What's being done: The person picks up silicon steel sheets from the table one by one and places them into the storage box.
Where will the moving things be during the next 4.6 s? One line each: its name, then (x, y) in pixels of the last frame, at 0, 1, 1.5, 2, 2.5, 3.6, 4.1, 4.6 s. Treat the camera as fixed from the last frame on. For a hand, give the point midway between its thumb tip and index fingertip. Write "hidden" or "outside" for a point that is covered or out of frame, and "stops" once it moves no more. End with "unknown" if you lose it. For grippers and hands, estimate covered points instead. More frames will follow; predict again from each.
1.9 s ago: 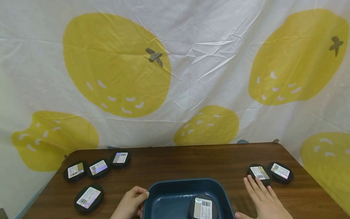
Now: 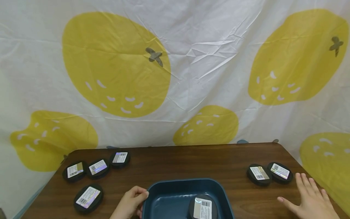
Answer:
right hand: (277, 176) (279, 171) (276, 167) (273, 165) (272, 164) (270, 165) stops

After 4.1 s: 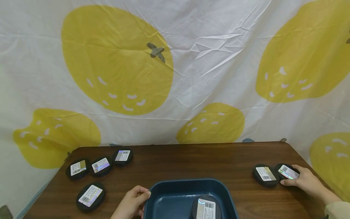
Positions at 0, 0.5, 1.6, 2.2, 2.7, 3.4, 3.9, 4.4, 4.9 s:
round black case with barcode label: (287, 173) (288, 173) (290, 175) (294, 180) (294, 182) (295, 184) (293, 182) (287, 181) (286, 180)
right hand: (276, 168) (277, 168) (279, 169) (282, 172) (282, 174) (282, 177) (280, 175) (275, 174) (273, 174)

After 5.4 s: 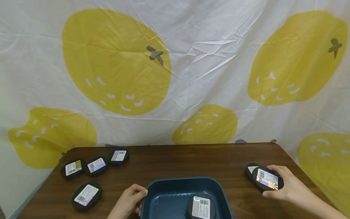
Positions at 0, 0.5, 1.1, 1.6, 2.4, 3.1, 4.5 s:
round black case with barcode label: (267, 179) (262, 182) (248, 186) (231, 191) (208, 198) (202, 204) (201, 205)
right hand: (256, 175) (251, 176) (237, 181) (221, 185) (201, 192) (195, 196) (195, 198)

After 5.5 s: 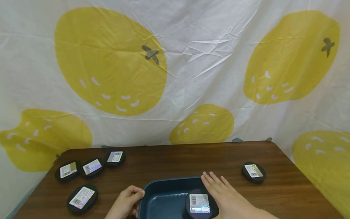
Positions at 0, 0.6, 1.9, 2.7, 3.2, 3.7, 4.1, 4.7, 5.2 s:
right hand: (198, 192) (206, 189) (232, 183) (243, 180) (249, 180) (252, 177) (253, 176) (250, 171) (250, 167)

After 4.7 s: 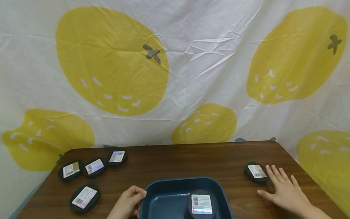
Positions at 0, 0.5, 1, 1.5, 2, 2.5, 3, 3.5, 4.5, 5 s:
right hand: (253, 171) (253, 167) (252, 165) (248, 167) (248, 166) (247, 166) (246, 167) (247, 167) (248, 169) (244, 171)

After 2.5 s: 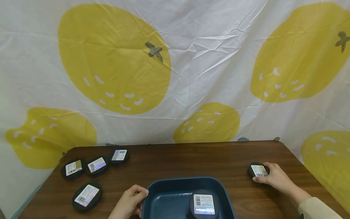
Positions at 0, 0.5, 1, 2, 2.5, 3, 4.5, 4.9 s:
round black case with barcode label: (259, 172) (258, 174) (260, 173) (262, 175) (259, 177) (252, 178) (227, 188) (217, 196)
right hand: (250, 166) (249, 167) (250, 167) (251, 170) (247, 171) (241, 172) (217, 182) (209, 189)

